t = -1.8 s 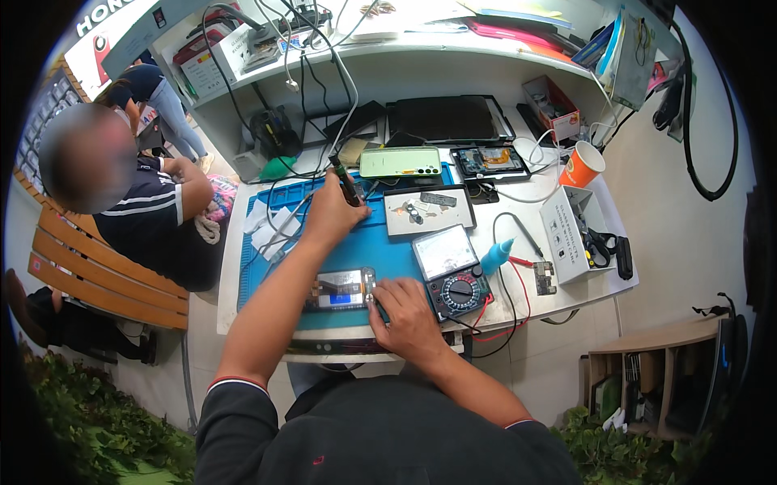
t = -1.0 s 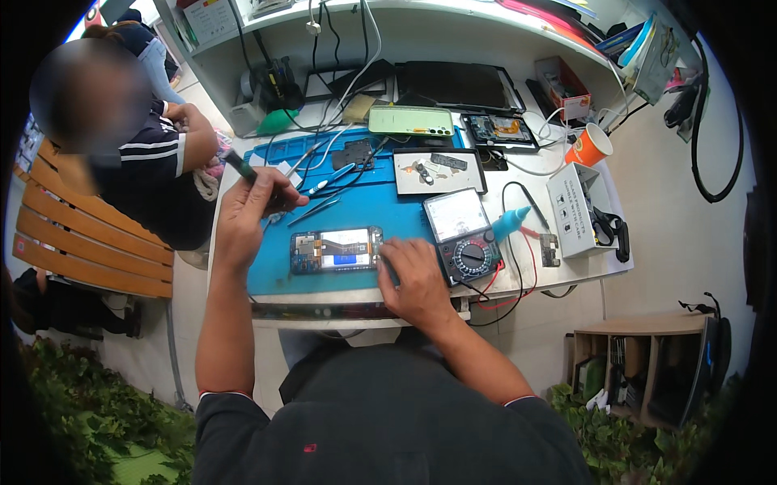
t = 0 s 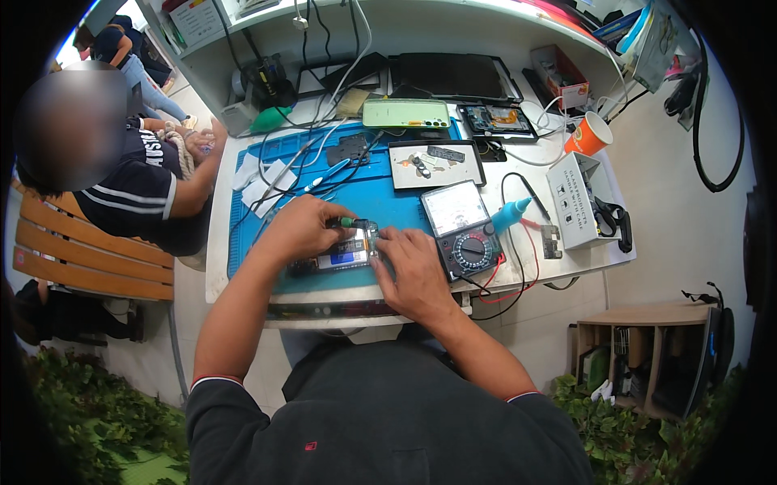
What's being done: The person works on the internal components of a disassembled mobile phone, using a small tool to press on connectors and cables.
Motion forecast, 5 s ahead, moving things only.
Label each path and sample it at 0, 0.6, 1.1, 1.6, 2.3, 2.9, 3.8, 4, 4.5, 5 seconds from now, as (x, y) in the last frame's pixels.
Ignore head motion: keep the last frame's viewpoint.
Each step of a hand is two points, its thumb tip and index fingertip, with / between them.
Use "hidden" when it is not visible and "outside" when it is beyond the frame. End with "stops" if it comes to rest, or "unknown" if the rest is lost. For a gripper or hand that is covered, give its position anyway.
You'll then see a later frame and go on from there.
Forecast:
black and green precision screwdriver: (338, 223) (349, 235) (346, 236) (325, 244) (258, 262) (228, 237) (269, 243) stops
left hand: (344, 237)/(352, 222) (334, 242)/(358, 223) (332, 242)/(361, 225) (319, 255)/(344, 233) (277, 271)/(277, 248) (241, 247)/(236, 232) (329, 258)/(327, 238) (352, 255)/(355, 235) (346, 238)/(357, 228) (345, 231)/(354, 218)
right hand: (377, 262)/(380, 243) (378, 250)/(380, 231) (380, 251)/(377, 231) (380, 249)/(376, 230) (386, 237)/(387, 231) (386, 238)/(387, 232) (380, 242)/(380, 233) (379, 240)/(379, 231) (379, 243)/(371, 230) (378, 244)/(370, 228)

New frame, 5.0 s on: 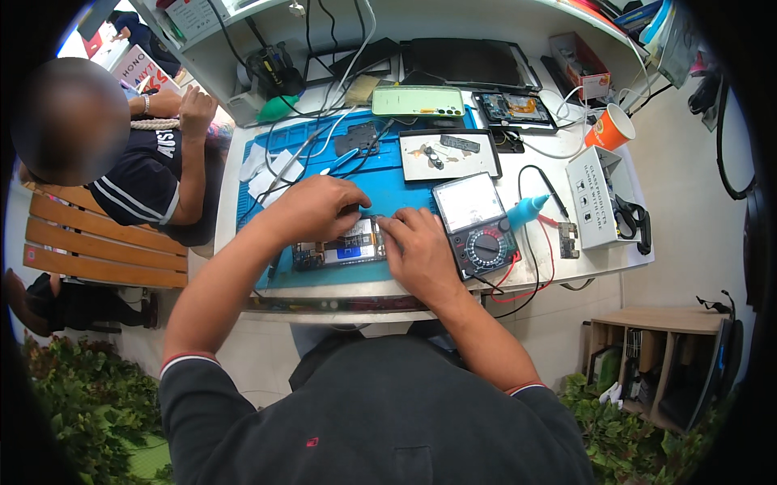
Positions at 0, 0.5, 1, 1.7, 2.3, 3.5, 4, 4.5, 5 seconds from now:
left hand: (354, 223)/(363, 210) (364, 219)/(358, 211) (367, 219)/(363, 210) stops

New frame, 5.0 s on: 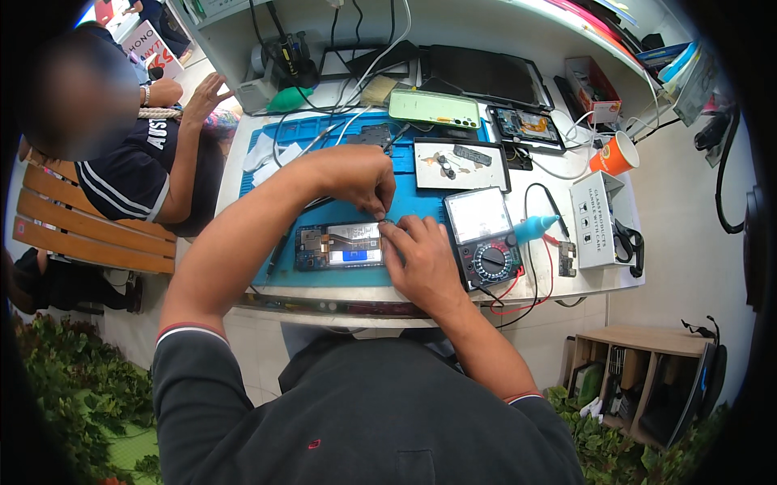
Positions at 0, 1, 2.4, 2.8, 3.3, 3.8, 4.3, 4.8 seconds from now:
left hand: (375, 216)/(381, 212) (374, 214)/(379, 212) (301, 228)/(309, 217) (308, 262)/(313, 217) (312, 271)/(326, 211) (310, 267)/(327, 195) (302, 263)/(325, 200) (300, 270)/(291, 199)
right hand: (388, 246)/(384, 227) (389, 245)/(385, 227) (388, 245)/(384, 227) (391, 243)/(387, 225) (394, 237)/(394, 227) (394, 236)/(389, 215) (391, 255)/(386, 228) (383, 279)/(391, 260)

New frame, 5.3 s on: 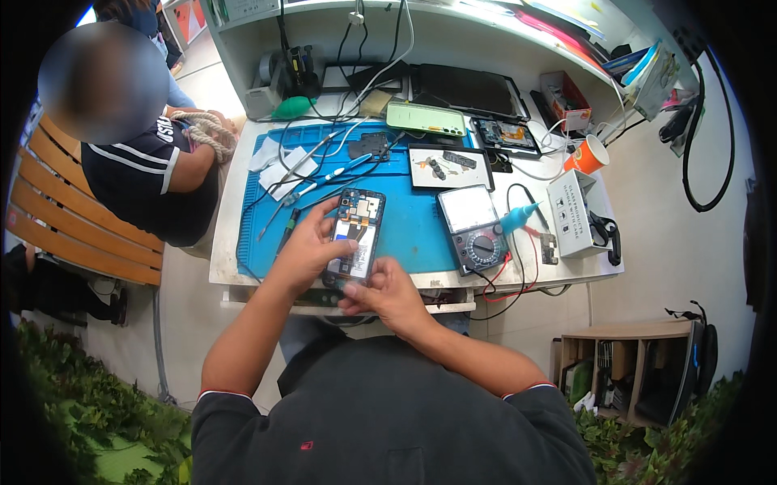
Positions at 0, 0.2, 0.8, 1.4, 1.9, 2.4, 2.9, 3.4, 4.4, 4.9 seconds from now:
metal tweezers: (318, 201) (318, 201) (318, 201) (318, 201) (318, 201) (318, 201) (350, 191) (339, 183) (366, 250) (368, 252)
left hand: (355, 246)/(340, 200) (355, 250)/(347, 199) (342, 248)/(372, 202) (345, 241)/(384, 206) (350, 241)/(378, 207) (263, 210)/(263, 186) (330, 197)/(339, 186) (323, 196)/(330, 187) (359, 275)/(360, 264) (358, 274)/(360, 266)
right hand: (347, 283)/(361, 271) (344, 288)/(356, 272) (384, 301)/(392, 281) (396, 267)/(409, 218) (400, 260)/(398, 202) (401, 263)/(397, 209) (395, 267)/(396, 215) (400, 279)/(394, 256) (408, 277)/(394, 262) (406, 275)/(393, 261)

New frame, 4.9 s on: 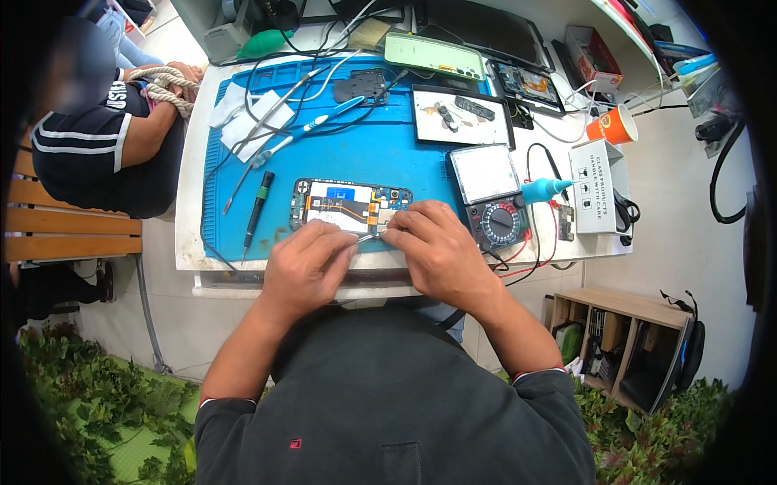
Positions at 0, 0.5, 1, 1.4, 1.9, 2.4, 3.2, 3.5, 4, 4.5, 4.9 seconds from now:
left hand: (348, 247)/(350, 238) (348, 246)/(351, 238) (348, 248)/(352, 238) (349, 248)/(350, 240) (354, 242)/(348, 237) (355, 237)/(351, 232) stops

